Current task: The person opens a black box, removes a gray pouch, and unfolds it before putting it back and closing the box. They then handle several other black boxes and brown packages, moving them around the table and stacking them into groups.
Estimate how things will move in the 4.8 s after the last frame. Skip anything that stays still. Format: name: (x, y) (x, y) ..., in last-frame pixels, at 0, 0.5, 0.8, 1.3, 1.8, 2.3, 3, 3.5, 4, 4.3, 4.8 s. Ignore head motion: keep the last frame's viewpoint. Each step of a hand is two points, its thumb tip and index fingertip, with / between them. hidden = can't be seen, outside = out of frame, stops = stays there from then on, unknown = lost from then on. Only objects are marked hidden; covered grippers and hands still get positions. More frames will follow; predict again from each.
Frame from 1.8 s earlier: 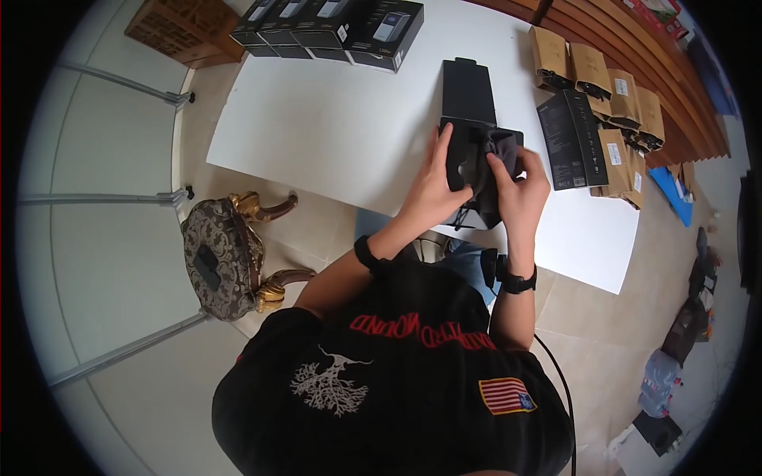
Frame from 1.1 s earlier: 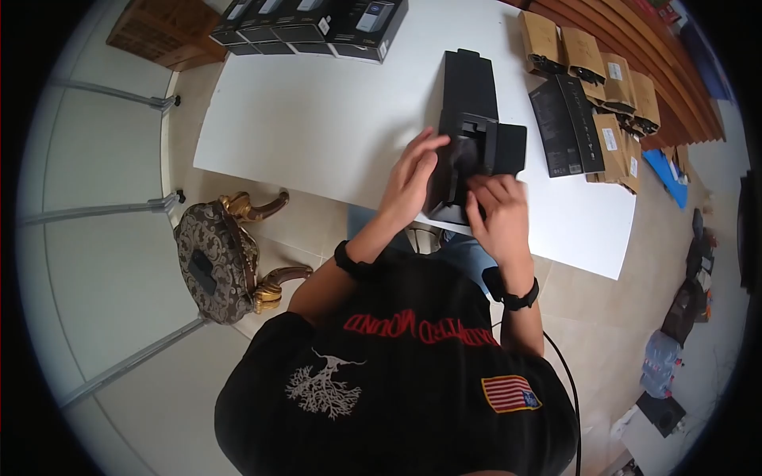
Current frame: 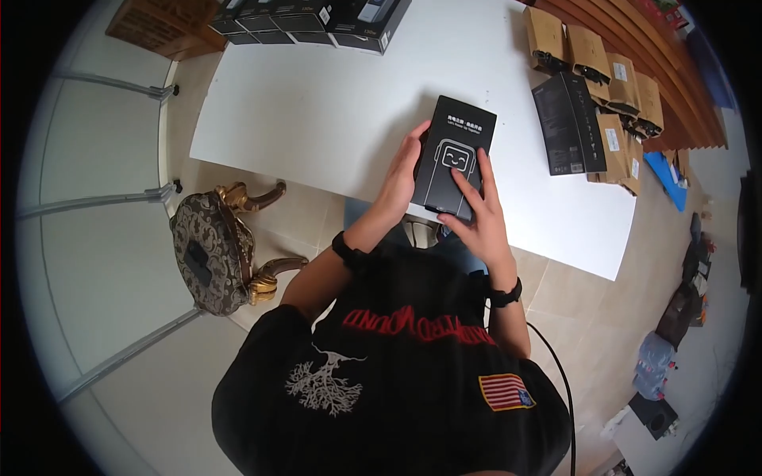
black box with robot drawing: (455, 157) (457, 150) (497, 169) (635, 270) (571, 230) (592, 205) (585, 180) (511, 201) (532, 231) (567, 242) hidden
black printed box sleeve: (568, 124) (568, 124) (568, 124) (567, 127) (513, 112) (529, 114) (483, 78) (507, 66) (529, 102) (558, 135) (556, 155)
left hand: (422, 141)/(427, 120) (441, 165)/(432, 120) (464, 174)/(451, 112) (612, 164)/(629, 155) (516, 121)/(490, 73) (539, 99)/(511, 73) (481, 88)/(487, 81) (504, 97)/(476, 50) (534, 137)/(513, 68) (562, 180)/(546, 112) (538, 209)/(528, 125)
right hand: (441, 216)/(453, 171) (454, 204)/(489, 157) (483, 210)/(515, 169) (605, 284)/(630, 284) (557, 271)/(576, 234) (579, 240)/(597, 207) (565, 218)/(588, 191) (507, 239)/(542, 196) (542, 261)/(566, 209) (626, 260)/(630, 224) (575, 229)/(576, 180)

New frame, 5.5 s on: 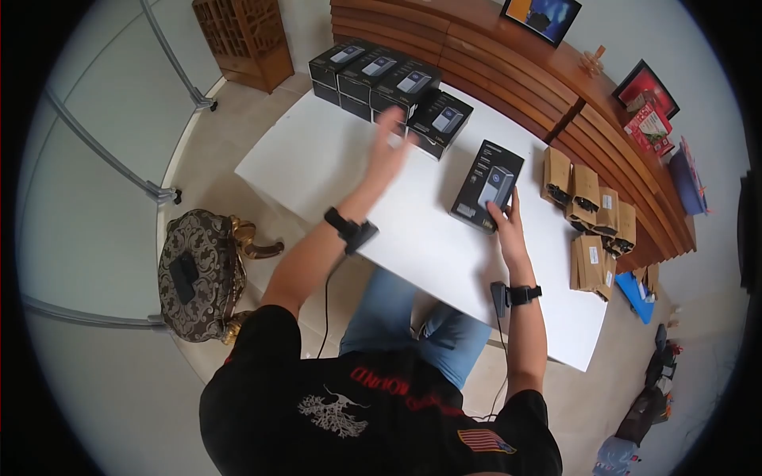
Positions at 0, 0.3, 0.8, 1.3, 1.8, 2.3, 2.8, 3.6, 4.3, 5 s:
black printed box sleeve: (488, 186) (475, 152) (475, 140) (473, 136) (475, 142) (445, 102) (443, 98) stops
left hand: (420, 143)/(405, 112) (393, 88)/(395, 68) (370, 72)/(353, 56) (347, 68)/(320, 60) (345, 69)/(319, 61) (346, 69)/(319, 64) (344, 69)/(316, 64) (340, 63)/(319, 56) (528, 219)/(540, 201) (581, 262)/(576, 228)
right hand: (490, 204)/(507, 188) (483, 158)/(498, 153) (477, 143)/(498, 141) (468, 141)/(496, 138) (485, 141)/(499, 133) (448, 108)/(467, 104) (448, 105)/(455, 101) (449, 95)/(457, 97) (584, 273)/(608, 262) (579, 266)/(597, 260)

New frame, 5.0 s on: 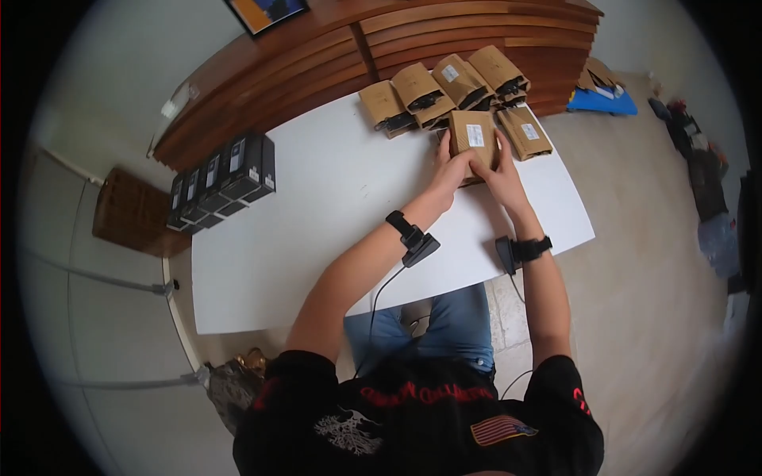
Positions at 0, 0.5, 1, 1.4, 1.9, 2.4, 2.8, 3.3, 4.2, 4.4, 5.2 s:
stack of brown paper packages: (474, 142) (400, 180) (342, 149) (353, 125) stops
brown paper package with black clip: (525, 132) (525, 132) (525, 132) (525, 132) (533, 141) (444, 165) (421, 178) (403, 173) (392, 182) (396, 179) (407, 176)
left hand: (472, 154)/(442, 128) (403, 205)/(379, 161) (344, 144)/(338, 140) (349, 118)/(346, 116) (326, 124)/(312, 118) (437, 196)/(422, 161) (419, 196)/(398, 169) (406, 186)/(407, 174) (398, 192)/(400, 183) (401, 192)/(406, 184) (400, 198)/(385, 167)
right hand: (471, 161)/(490, 132) (403, 210)/(407, 162) (419, 198)/(415, 170) (541, 142)/(556, 125) (532, 157)/(554, 134) (435, 195)/(437, 170) (426, 207)/(421, 186) (419, 223)/(429, 160) (431, 205)/(429, 199) (427, 201)/(427, 193) (431, 161)/(430, 123)

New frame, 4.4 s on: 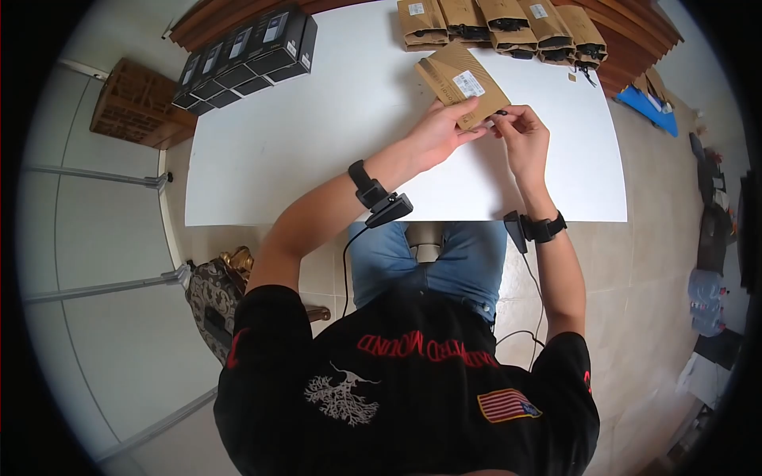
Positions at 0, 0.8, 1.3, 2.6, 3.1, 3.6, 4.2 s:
brown paper package with black clip: (462, 87) (480, 86) (487, 98) (461, 9) (456, 1) stops
left hand: (473, 99)/(476, 94) (478, 102)/(462, 69) (485, 117)/(474, 78) (475, 11)/outside (498, 46)/(497, 7) (487, 23)/outside (427, 11)/(402, 5)
right hand: (495, 118)/(496, 111) (525, 77)/(530, 42) (487, 62)/(482, 33) (609, 70)/(611, 60) (584, 34)/(592, 34) (606, 43)/(607, 44) (601, 47)/(596, 43)

